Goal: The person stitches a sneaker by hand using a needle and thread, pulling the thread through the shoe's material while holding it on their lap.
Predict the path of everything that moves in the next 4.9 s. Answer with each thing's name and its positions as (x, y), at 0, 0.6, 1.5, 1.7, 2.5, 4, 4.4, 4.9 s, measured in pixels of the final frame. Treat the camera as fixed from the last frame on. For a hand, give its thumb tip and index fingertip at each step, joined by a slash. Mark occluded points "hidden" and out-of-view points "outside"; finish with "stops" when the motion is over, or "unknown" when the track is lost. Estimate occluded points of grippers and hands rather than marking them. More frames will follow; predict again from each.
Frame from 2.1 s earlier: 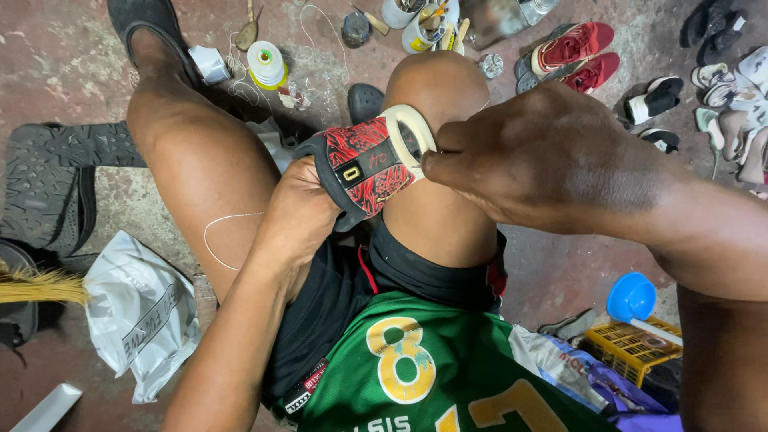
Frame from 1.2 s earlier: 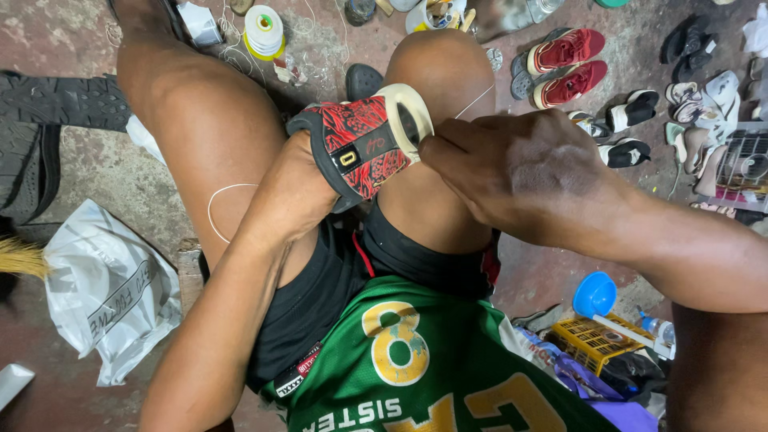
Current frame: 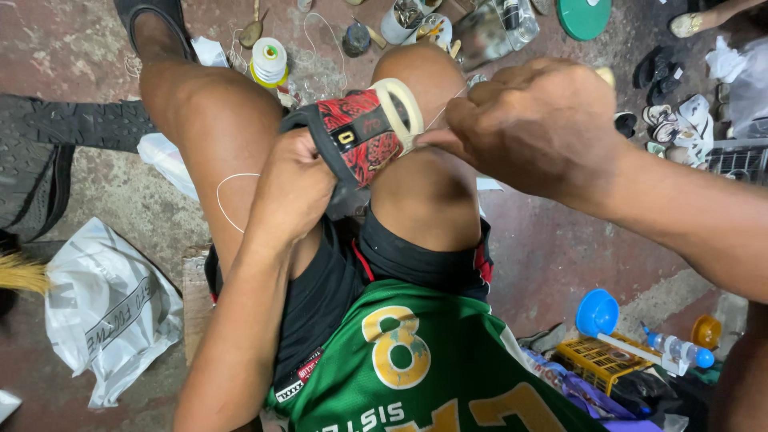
red and black sneaker: (358, 132) (353, 110) (353, 110) (338, 108) (343, 116) (333, 131) (345, 120) (394, 124)
wooden-handled stitching awl: (442, 130) (445, 132) hidden hidden (468, 118) (403, 149) (419, 136) (473, 140)
white stitching thread: (220, 192) (409, 140) (403, 143) (395, 149) (391, 155) (259, 191) (306, 201) (242, 180)
left hand: (357, 146)/(375, 133) (276, 156)/(271, 134) (358, 152)/(354, 85) (396, 169)/(400, 86) (412, 177)/(355, 65) (163, 212)/(152, 256) (278, 149)/(281, 130) (374, 159)/(376, 137)
right hand: (425, 143)/(483, 120) (433, 150)/(476, 130) (429, 173)/(438, 160) (440, 180)/(451, 171) (463, 120)/(464, 102) (355, 169)/(370, 115) (369, 157)/(385, 100) (420, 160)/(445, 94)

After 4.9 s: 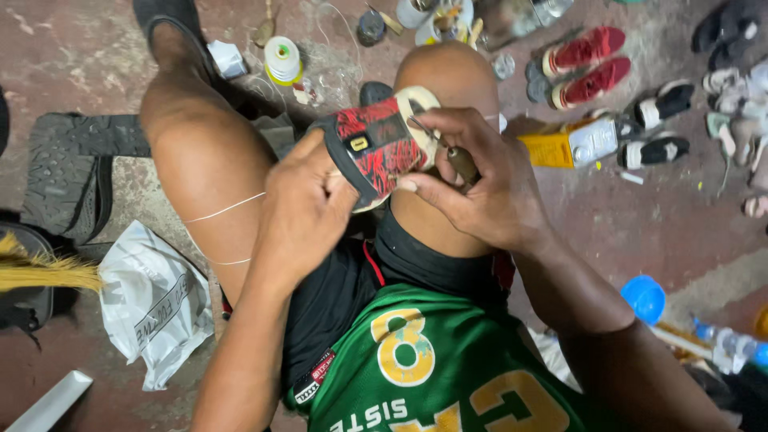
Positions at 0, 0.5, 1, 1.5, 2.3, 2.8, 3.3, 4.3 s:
red and black sneaker: (378, 144) (360, 148) (330, 153) (314, 155) (319, 155) (336, 150) (352, 138) (342, 140)
wooden-handled stitching awl: (458, 161) (453, 145) (419, 141) (385, 171) (383, 163) (404, 154) (473, 154) (475, 113)
white stitching thread: (226, 209) (237, 211) (231, 211) (288, 234) (261, 178) (226, 179) (424, 142) (223, 171)
left hand: (358, 180)/(360, 158) (346, 164)/(355, 169) (318, 173)/(316, 154) (254, 181)/(259, 179) (188, 199)/(197, 202) (320, 173)/(304, 161) (325, 156)/(321, 173) (322, 157)/(325, 128)
right hand: (406, 180)/(426, 115) (392, 161)/(407, 116) (358, 176)/(365, 114) (341, 202)/(340, 120) (345, 179)/(346, 107) (361, 181)/(368, 99) (448, 197)/(447, 72) (440, 117)/(445, 137)

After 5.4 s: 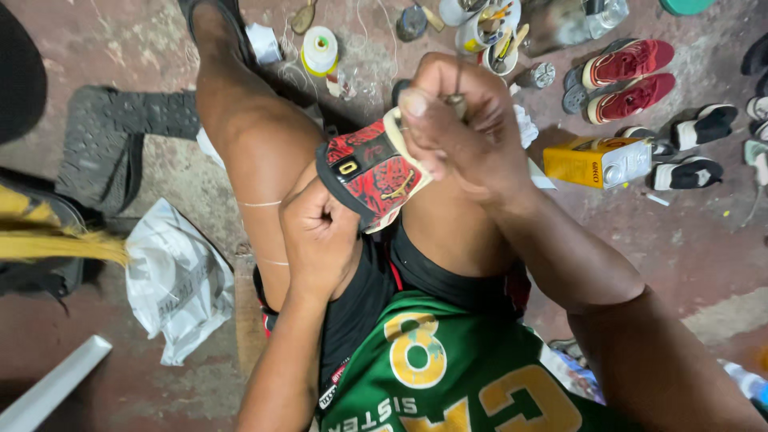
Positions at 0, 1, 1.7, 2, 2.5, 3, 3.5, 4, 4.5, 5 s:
red and black sneaker: (372, 172) (375, 172) (363, 182) (362, 185) (371, 173) (388, 159) (388, 156) (389, 155) (393, 154) (383, 161)
wooden-handled stitching awl: (456, 103) (540, 169) (531, 163) (531, 167) (544, 175) (520, 192) (497, 209) (496, 208) (450, 177) (437, 176)
white stitching thread: (258, 204) (474, 115) (465, 92) (461, 95) (464, 172) (265, 190) stops
left hand: (360, 190)/(354, 193) (349, 199)/(370, 166) (310, 155)/(341, 136) (311, 159)/(340, 139) (345, 198)/(369, 168) (380, 172)/(391, 161) (382, 173)/(390, 159) (386, 178)/(391, 162) (392, 181)/(397, 162) (393, 189)/(395, 165)
right hand: (417, 101)/(430, 135) (555, 136)/(532, 122) (541, 158)/(512, 143) (530, 170)/(513, 158) (519, 186)/(513, 187) (591, 186)/(574, 144) (467, 198)/(450, 170) (468, 196)/(451, 168) (476, 203)/(457, 169) (478, 219)/(451, 178)

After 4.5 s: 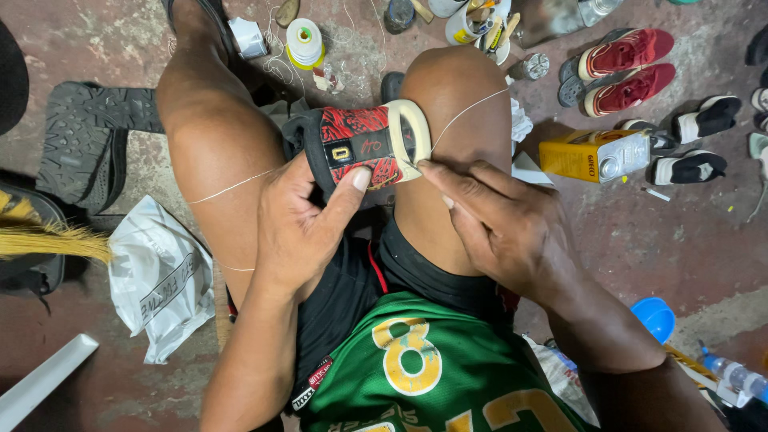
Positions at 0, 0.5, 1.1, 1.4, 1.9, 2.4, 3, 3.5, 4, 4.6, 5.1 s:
red and black sneaker: (365, 146) (361, 150) (361, 145) (360, 145) (364, 148) (363, 150) (362, 149) (361, 150) (388, 164) (388, 164) (425, 154)
wooden-handled stitching awl: (422, 169) (408, 168) (385, 163) hidden hidden hidden (396, 181) (381, 180) (423, 179) (475, 177) (496, 180)
white stitching thread: (462, 114) (462, 114) (462, 114) (462, 114) (462, 114) (462, 114) (462, 114) (462, 114) (294, 207) (356, 192) (530, 116)
left hand: (362, 174)/(367, 154) (361, 183)/(363, 157) (347, 182)/(352, 162) (346, 182)/(345, 161) (350, 187)/(349, 167) (348, 191)/(349, 176) (350, 194)/(351, 175) (351, 197)/(351, 178) (177, 248)/(191, 248) (280, 233)/(275, 234) (409, 200)/(400, 192)
right hand: (452, 196)/(429, 161) (452, 213)/(422, 170) (438, 209)/(392, 173) (419, 202)/(406, 170) (435, 204)/(388, 179) (416, 208)/(401, 188) (410, 193)/(397, 190) (403, 193)/(406, 188) (480, 204)/(472, 177) (499, 198)/(483, 176) (525, 197)/(509, 175)

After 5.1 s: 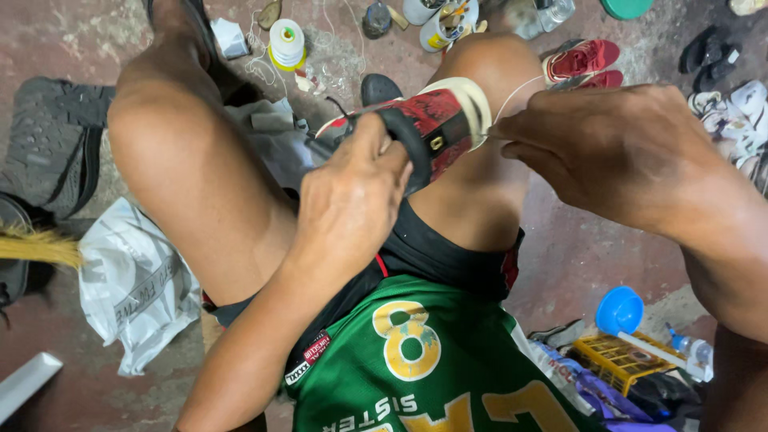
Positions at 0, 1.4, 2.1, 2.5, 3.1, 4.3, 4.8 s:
red and black sneaker: (420, 130) (332, 161) (359, 157) (365, 153) (365, 150) (366, 147) (360, 144)
white stitching thread: (516, 92) (484, 92) (474, 97) (483, 84) (479, 84) (455, 92) (456, 90)
left hand: (412, 166)/(403, 158) (328, 173)/(329, 163) (366, 168)/(374, 150) (380, 159)/(389, 142) (382, 156)/(392, 141) (378, 167)/(383, 143) (380, 169)/(382, 149)
right hand: (521, 153)/(507, 133) (448, 185)/(461, 174) (446, 184)/(440, 170) (444, 170)/(433, 153) (449, 160)/(431, 141) (467, 195)/(441, 162) (430, 169)/(401, 141)

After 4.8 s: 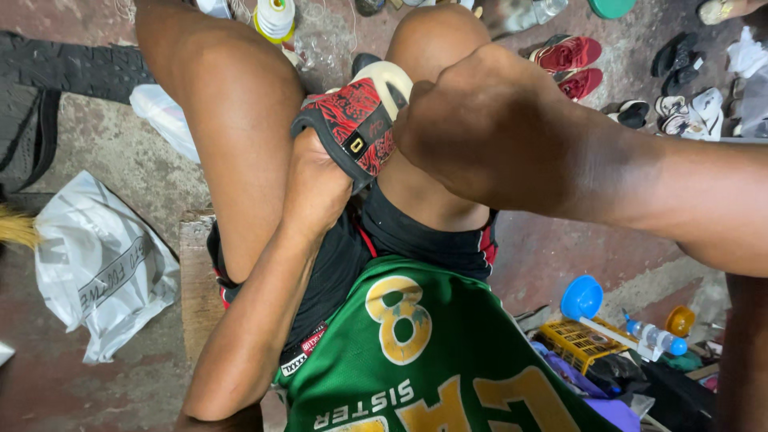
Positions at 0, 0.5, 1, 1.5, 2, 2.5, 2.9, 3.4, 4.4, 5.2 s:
red and black sneaker: (354, 122) (356, 124) (363, 128) (366, 119) (364, 117) (360, 122) (351, 125) (377, 95) (386, 132) (385, 118)
wooden-handled stitching awl: hidden hidden hidden hidden hidden hidden (463, 116) (459, 106) (420, 116) (451, 136)
white stitching thread: (459, 67) (460, 67) (452, 77) (465, 65) (465, 59) (452, 78) (424, 126) (447, 85) (375, 110) (370, 120)
left hand: (378, 145)/(382, 125) (373, 138)/(380, 117) (377, 149)/(388, 132) (387, 143)/(402, 127) (385, 141)/(402, 123) (356, 141)/(368, 133) (291, 153)/(300, 135) (403, 138)/(395, 111) (356, 113)/(359, 109) (344, 106)/(341, 108)
right hand: (435, 143)/(408, 112) (447, 147)/(413, 118) (462, 155)/(452, 140) (448, 127)/(445, 122) (421, 130)/(479, 116) (456, 130)/(506, 105) (454, 133)/(507, 121) (443, 120)/(478, 105) (396, 131)/(390, 106) (418, 146)/(441, 90)

